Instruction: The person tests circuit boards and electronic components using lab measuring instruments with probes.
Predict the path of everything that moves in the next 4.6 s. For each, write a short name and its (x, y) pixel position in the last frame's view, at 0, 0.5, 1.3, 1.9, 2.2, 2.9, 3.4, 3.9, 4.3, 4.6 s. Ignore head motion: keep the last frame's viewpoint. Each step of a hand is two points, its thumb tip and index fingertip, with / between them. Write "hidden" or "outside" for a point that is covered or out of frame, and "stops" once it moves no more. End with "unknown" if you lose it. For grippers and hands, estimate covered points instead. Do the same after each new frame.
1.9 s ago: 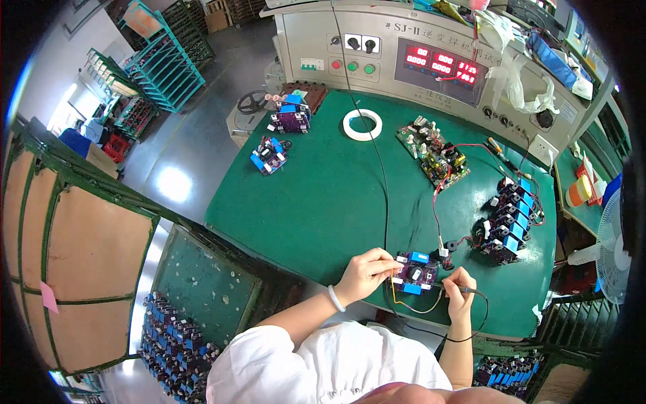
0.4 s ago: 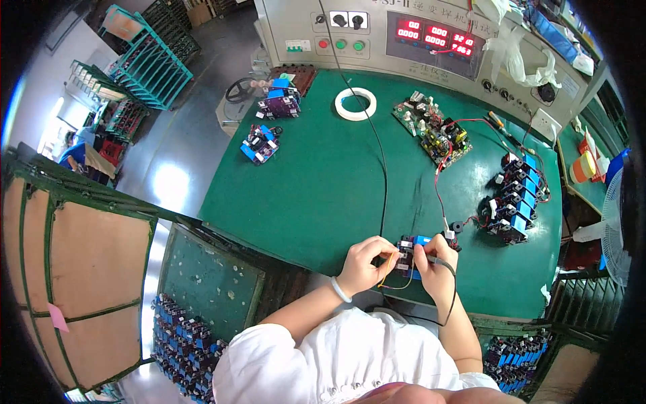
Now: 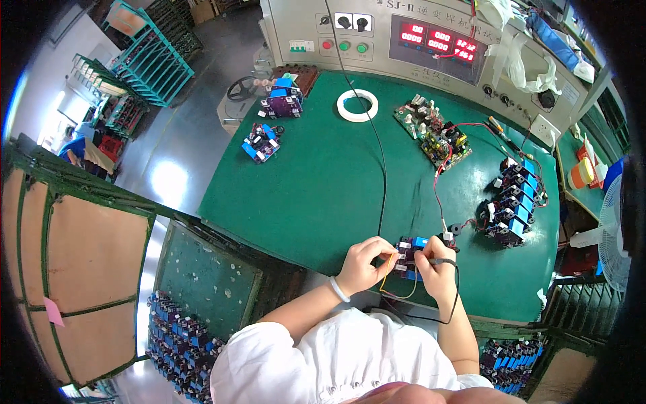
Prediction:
purple circuit board with blue capacitors: (414, 258) (414, 258) (414, 258) (415, 264) (414, 261) (476, 267) (495, 246) stops
purple circuit board with blue capacitors: (262, 142) (262, 142) (262, 142) (262, 142) (262, 142) (262, 142) (264, 136) (288, 156) (422, 268) (419, 257)
gray oscilloscope probe with black cable: (434, 261) (436, 261) (471, 280) (432, 252) (431, 275) (463, 299) (501, 262) (493, 278) (459, 300) (437, 289)
red power cable with white connector: (439, 202) (439, 202) (439, 202) (447, 196) (416, 171) (441, 201) stops
left hand: (396, 257)/(394, 253) (398, 255)/(394, 253) (387, 260)/(388, 257) (430, 214)/(429, 200) (394, 178)/(396, 172) (349, 195)/(353, 189) (264, 147)/(248, 129) (294, 179)/(282, 132) (408, 289)/(441, 248) (409, 281)/(423, 227)
right hand: (418, 254)/(428, 262) (419, 254)/(428, 261) (462, 263)/(452, 273) (429, 244)/(437, 228) (428, 263)/(434, 252) (470, 285)/(489, 273) (507, 260)/(512, 243) (495, 263)/(513, 248) (457, 273)/(467, 267) (435, 272)/(446, 262)

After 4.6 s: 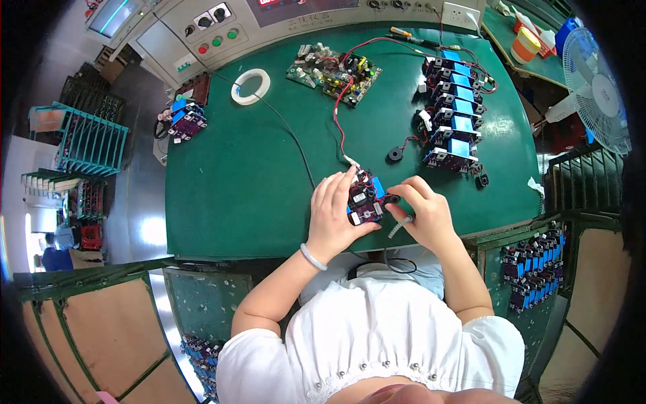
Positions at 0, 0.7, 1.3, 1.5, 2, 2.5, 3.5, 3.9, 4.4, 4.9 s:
gray oscilloscope probe with black cable: (401, 224) (380, 218) (395, 206) (395, 204) (396, 205) (395, 204) (498, 249) (508, 230) (430, 196) (427, 192)
yellow and gray ground lead: hidden hidden hidden hidden hidden hidden (430, 263) (416, 264) (369, 237) (367, 235)
left hand: (373, 227)/(354, 169) (332, 195)/(334, 172) (353, 167)/(359, 159) (357, 167)/(363, 159) (353, 162)/(362, 160) (355, 166)/(362, 161) (410, 285)/(418, 270) (355, 271)/(361, 268) (340, 210)/(344, 203) (345, 206)/(346, 201)
right hand: (391, 208)/(397, 194) (378, 200)/(358, 187) (382, 190)/(385, 178) (378, 190)/(379, 175) (379, 186)/(379, 179) (382, 186)/(381, 180) (513, 318)/(494, 278) (555, 239)/(526, 218) (453, 173)/(417, 192) (401, 184)/(410, 191)

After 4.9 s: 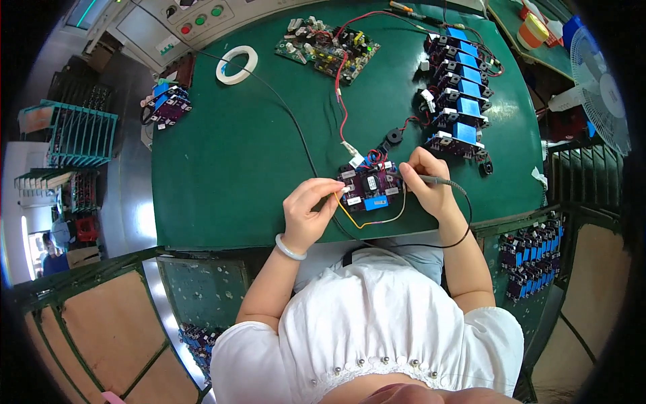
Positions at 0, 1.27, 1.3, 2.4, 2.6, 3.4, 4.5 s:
gray oscilloscope probe with black cable: (428, 179) (438, 187) (433, 191) (406, 182) (403, 181) (404, 181) (381, 179)
yellow and gray ground lead: (363, 224) (373, 229) (369, 227) (361, 236) (361, 237) (362, 236) hidden
red power cable with white connector: (344, 115) (344, 115) (344, 115) (344, 115) (344, 115) (344, 115) (358, 107)
left hand: (339, 193)/(340, 188) (353, 194)/(354, 187) (353, 195)/(354, 187) (353, 191)/(347, 186) (353, 190)/(347, 187) (351, 190)/(346, 185) (364, 129)/(358, 118)
right hand: (400, 169)/(409, 176) (411, 170)/(420, 180) (406, 175)/(416, 180) (379, 169)/(397, 181) (378, 175)/(394, 183) (376, 175)/(393, 183) (377, 167)/(370, 133)

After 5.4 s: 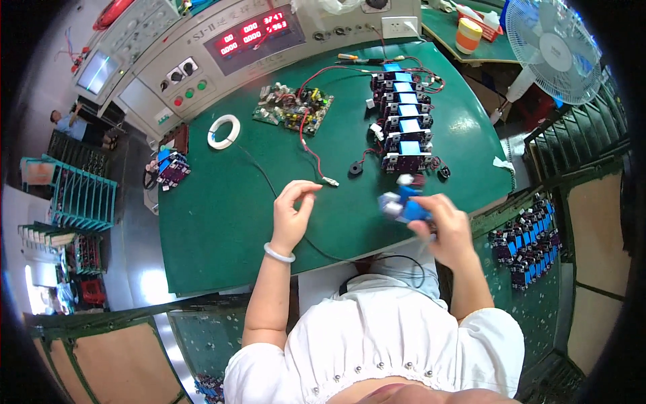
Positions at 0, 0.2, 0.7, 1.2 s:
purple circuit board with blue capacitors: (406, 205) (453, 188) (411, 182) (405, 171)
gray oscilloscope probe with black cable: (431, 236) (468, 206) (449, 190) (421, 200)
left hand: (311, 195)/(318, 190) (303, 195)/(309, 190) (268, 203)/(274, 199) (235, 207)/(237, 202)
right hand: (411, 224)/(419, 204) (452, 196)/(460, 182) (426, 180)/(420, 173) (415, 182)/(418, 169)

